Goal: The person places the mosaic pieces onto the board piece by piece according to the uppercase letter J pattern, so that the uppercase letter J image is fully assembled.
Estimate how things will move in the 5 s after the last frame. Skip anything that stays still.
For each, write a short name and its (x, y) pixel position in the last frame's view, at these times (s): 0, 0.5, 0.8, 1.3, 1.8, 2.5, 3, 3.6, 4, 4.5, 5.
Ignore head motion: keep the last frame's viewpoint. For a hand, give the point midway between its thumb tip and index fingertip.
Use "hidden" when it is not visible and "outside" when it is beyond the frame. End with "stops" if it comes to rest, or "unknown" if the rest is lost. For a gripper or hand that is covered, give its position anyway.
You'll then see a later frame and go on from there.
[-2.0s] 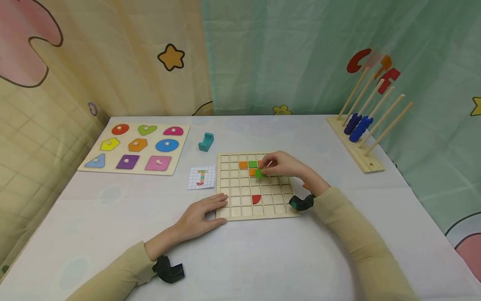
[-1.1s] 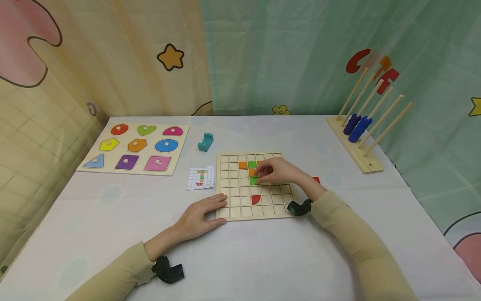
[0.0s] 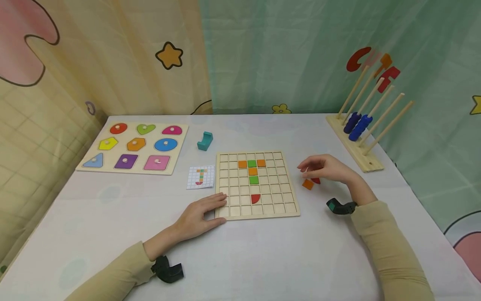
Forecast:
orange square tile: (307, 184) (307, 184) (307, 184) (307, 184) (308, 184) (307, 180) (291, 177) (259, 184) (255, 189) stops
right hand: (300, 172) (306, 176) (307, 177) (306, 181) (307, 184) (306, 183) (291, 177) (259, 182) (254, 187) (267, 180) (297, 170)

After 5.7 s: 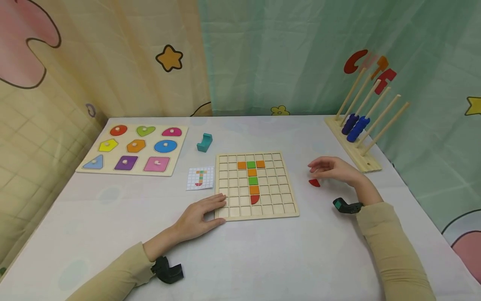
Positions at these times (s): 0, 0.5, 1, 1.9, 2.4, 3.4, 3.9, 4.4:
red quarter-circle tile: (314, 182) (314, 182) (314, 183) (314, 181) (306, 180) (248, 195) (246, 199) (245, 200)
right hand: (311, 172) (314, 175) (313, 179) (313, 182) (305, 182) (246, 193) (243, 197) (244, 199)

